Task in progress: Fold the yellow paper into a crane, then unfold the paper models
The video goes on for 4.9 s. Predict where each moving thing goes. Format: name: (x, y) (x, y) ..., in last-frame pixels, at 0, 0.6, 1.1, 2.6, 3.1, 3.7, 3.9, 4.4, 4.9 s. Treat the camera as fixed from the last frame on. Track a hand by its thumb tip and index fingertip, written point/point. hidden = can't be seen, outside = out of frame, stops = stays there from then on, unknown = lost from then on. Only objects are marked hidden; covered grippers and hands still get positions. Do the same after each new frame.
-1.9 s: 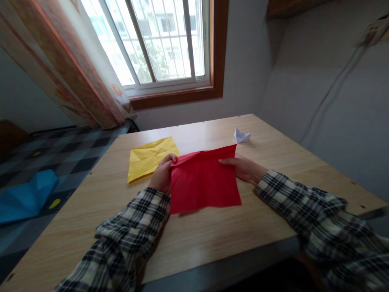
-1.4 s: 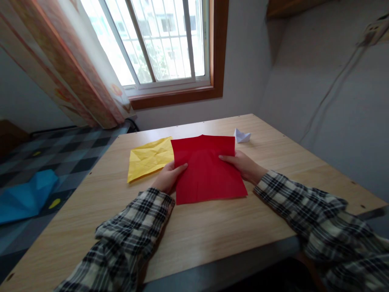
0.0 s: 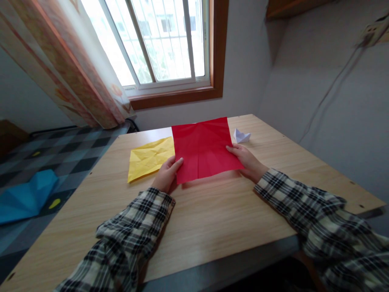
red paper sheet: (204, 149) (196, 145) (152, 146) (147, 153) stops
white origami paper: (242, 136) (242, 136) (242, 136) (216, 147) (199, 168) (203, 169) (205, 168) (211, 167) (200, 151)
left hand: (185, 159)/(186, 156) (178, 155)/(179, 153) (140, 155)/(130, 149) (201, 172)/(203, 162) (198, 173)/(197, 155) (198, 173)/(199, 168) (200, 173)/(200, 169) (202, 168)/(202, 170) (176, 152)/(174, 155)
right hand: (224, 147)/(222, 147) (228, 145)/(226, 146) (230, 145)/(228, 146) (227, 149)/(225, 151) (205, 175)/(210, 174) (208, 163)/(209, 167) (213, 156)/(213, 160) (218, 153)/(221, 156) (223, 151)/(224, 152)

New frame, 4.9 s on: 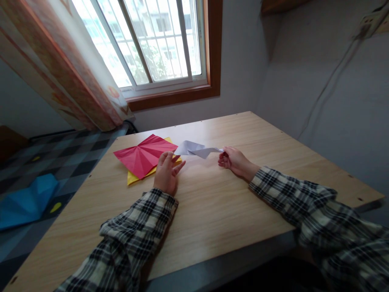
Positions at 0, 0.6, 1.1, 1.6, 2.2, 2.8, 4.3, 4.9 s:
white origami paper: (196, 150) (199, 148) (203, 152) (214, 155) (206, 166) (203, 169) (197, 164) (199, 165)
left hand: (173, 152)/(172, 155) (173, 153)/(172, 156) (182, 156)/(177, 162) (177, 153)/(177, 158) (192, 169)/(197, 158) (193, 166)/(197, 162) (188, 160)/(189, 156) (186, 158)/(189, 160)
right hand: (221, 149)/(222, 151) (227, 143)/(228, 145) (228, 143)/(229, 144) (231, 139)/(234, 142) (219, 148)/(221, 150) (220, 146)/(222, 150) (206, 164)/(202, 153) (210, 152)/(206, 155)

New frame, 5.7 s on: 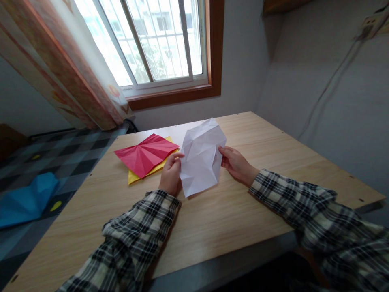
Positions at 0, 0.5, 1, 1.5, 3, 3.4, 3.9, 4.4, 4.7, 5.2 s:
white origami paper: (201, 157) (200, 159) (199, 170) (198, 150) hidden (154, 147) (146, 149) stops
left hand: (183, 158)/(183, 155) (190, 160)/(190, 164) (188, 159)/(189, 163) (176, 153)/(177, 155) unknown
right hand: (217, 147)/(215, 150) (213, 151)/(210, 155) (210, 154)/(217, 159) (225, 141)/(230, 149) (234, 137)/(234, 139) (234, 138)/(233, 138) (233, 139)/(231, 139) (229, 141)/(227, 141) (213, 157)/(213, 144) (208, 168)/(209, 155)

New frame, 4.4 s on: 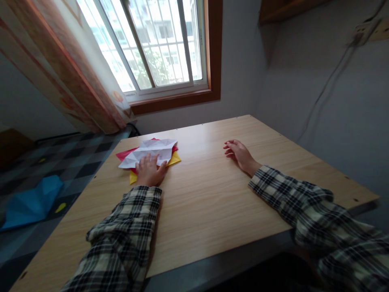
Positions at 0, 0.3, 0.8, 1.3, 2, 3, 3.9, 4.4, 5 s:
white origami paper: (151, 151) (151, 151) (151, 151) (151, 151) (151, 151) (151, 151) (144, 145) (190, 156) (200, 162)
left hand: (165, 162)/(158, 155) (192, 166)/(187, 152) (205, 176)/(198, 163) unknown
right hand: (227, 144)/(225, 144) (213, 159)/(212, 147) (207, 170)/(209, 157) unknown

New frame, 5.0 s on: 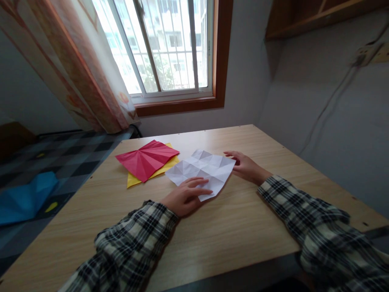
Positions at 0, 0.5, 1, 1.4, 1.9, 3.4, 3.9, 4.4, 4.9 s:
left hand: (197, 199)/(213, 194) (195, 196)/(207, 196) (190, 186)/(200, 181) (192, 187)/(202, 186) (189, 185)/(195, 183) (180, 172)/(178, 157) (197, 190)/(203, 182) stops
right hand: (226, 167)/(223, 154) (227, 168)/(222, 163) (228, 169)/(224, 166) (226, 167)/(222, 161) (228, 170)/(226, 170) (227, 166)/(225, 163) (228, 167)/(223, 153) (213, 177)/(205, 169) (209, 188)/(202, 179)

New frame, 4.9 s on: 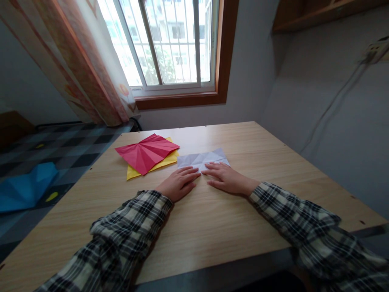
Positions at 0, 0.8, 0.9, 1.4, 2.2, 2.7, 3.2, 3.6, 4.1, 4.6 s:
left hand: (195, 184)/(202, 175) (195, 184)/(201, 176) (195, 184)/(201, 175) (195, 182)/(201, 177) (192, 178)/(196, 170) (193, 177)/(192, 168) (198, 186)/(198, 175) (198, 186)/(201, 179) (195, 176)/(195, 178) (194, 175)/(193, 176)
right hand: (207, 183)/(201, 173) (224, 165)/(228, 173) (227, 164)/(230, 170) (213, 172)/(208, 161) (216, 174)/(208, 171) (214, 177)/(209, 172) (215, 174)/(211, 169) (214, 175)/(209, 169) (212, 175)/(208, 172) (213, 175)/(213, 178)

